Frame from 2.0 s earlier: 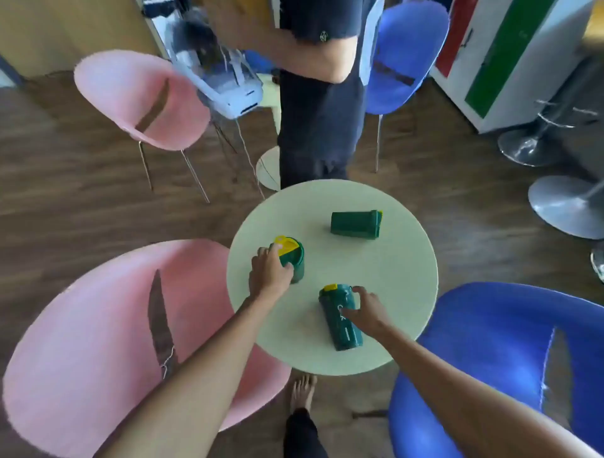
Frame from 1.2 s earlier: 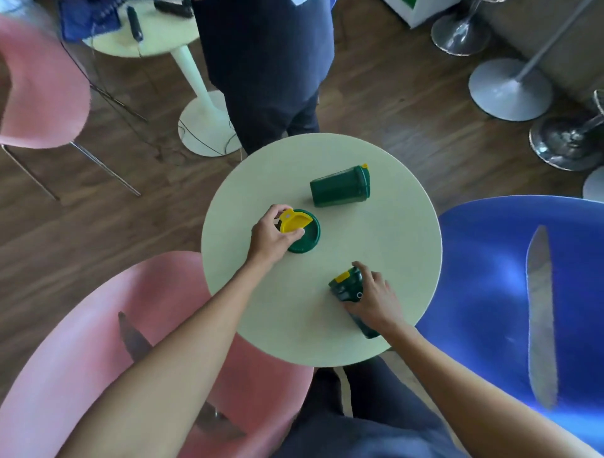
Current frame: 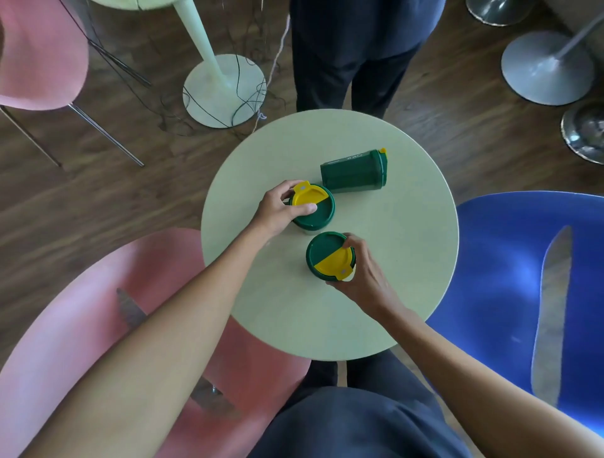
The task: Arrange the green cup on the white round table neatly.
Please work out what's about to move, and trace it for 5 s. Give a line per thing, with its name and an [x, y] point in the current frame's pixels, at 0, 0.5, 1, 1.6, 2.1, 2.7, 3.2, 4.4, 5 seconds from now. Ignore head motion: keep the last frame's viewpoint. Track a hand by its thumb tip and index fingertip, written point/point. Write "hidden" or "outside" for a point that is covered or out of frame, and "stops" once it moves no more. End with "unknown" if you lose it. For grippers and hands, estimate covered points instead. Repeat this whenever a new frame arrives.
green cup with yellow lid flap: [312, 206] [313, 206] [313, 205] [314, 204] [309, 206] [293, 213] [282, 227] [298, 248] [298, 248]
green cup with yellow lid flap: [354, 172] [354, 172] [354, 172] [352, 172] [349, 185] [337, 187] [325, 201] [329, 205] [329, 205]
left hand: [314, 207]/[305, 184] [315, 206]/[305, 182] [315, 207]/[307, 184] [314, 209]/[307, 188] [309, 209]/[303, 189] [295, 215]/[288, 194] [284, 228]/[277, 206] [320, 197]/[320, 183] outside
right hand: [329, 282]/[342, 247] [323, 280]/[337, 245] [355, 213]/[373, 198] [362, 189]/[377, 152] [339, 203]/[364, 164] [329, 188]/[341, 163] [324, 201]/[326, 177] [384, 200]/[378, 190] outside

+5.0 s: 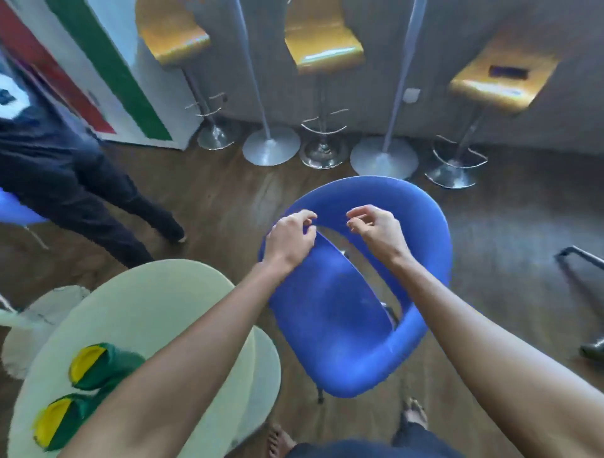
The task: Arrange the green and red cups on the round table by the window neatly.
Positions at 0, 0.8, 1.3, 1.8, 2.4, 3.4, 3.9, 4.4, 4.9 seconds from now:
left hand: [312, 227]/[316, 217] [521, 15]/[520, 15] outside outside outside outside outside outside outside
right hand: [356, 222]/[346, 218] [557, 4]/[550, 1] outside outside outside outside outside outside outside

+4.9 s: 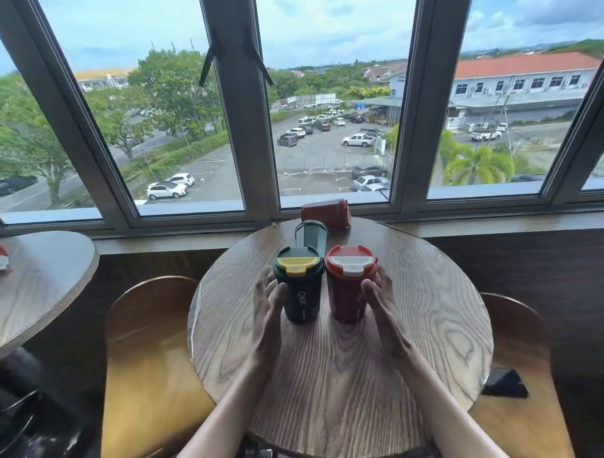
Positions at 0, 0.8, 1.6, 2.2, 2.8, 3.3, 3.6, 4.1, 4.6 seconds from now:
green cup with yellow lid flap: [311, 235] [311, 238] [300, 237] [295, 236] stops
red cup with white lid flap: [327, 214] [327, 214] [327, 214] [327, 214] [325, 215] [323, 216] [335, 229] [339, 234] [339, 234]
left hand: [289, 286]/[279, 268] [323, 234]/[311, 232] [293, 232]/[288, 222] [289, 233]/[287, 223] [298, 232]/[292, 225] stops
right hand: [364, 286]/[367, 259] [334, 251]/[334, 251] [334, 251]/[334, 251] [340, 234]/[338, 248] [333, 213]/[352, 199] [326, 227]/[336, 208] [345, 238]/[328, 201] [336, 222]/[339, 206] [337, 225]/[344, 218]

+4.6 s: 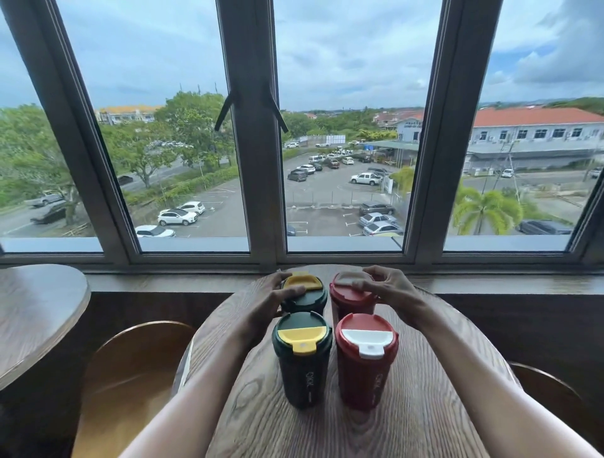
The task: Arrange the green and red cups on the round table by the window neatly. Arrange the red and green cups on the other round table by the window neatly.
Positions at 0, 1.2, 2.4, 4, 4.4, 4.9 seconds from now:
green cup with yellow lid flap: [303, 294] [289, 315] hidden hidden hidden hidden
red cup with white lid flap: [352, 295] [344, 318] hidden hidden hidden hidden
left hand: [306, 291]/[302, 277] [97, 394]/[108, 388] outside outside outside outside
right hand: [351, 287]/[357, 275] [157, 371]/[155, 353] outside outside outside outside

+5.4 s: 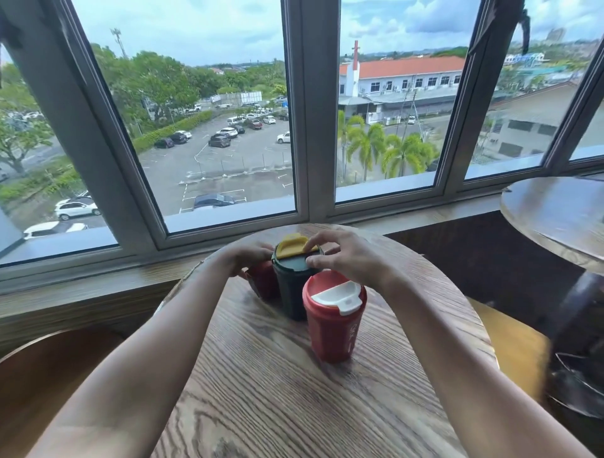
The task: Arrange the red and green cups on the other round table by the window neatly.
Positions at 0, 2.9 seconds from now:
red cup with white lid flap: [334, 315] [343, 306]
red cup with white lid flap: [263, 278] [269, 313]
left hand: [278, 259]/[280, 264] [292, 360]/[269, 307]
right hand: [305, 262]/[303, 254] [337, 356]/[336, 297]

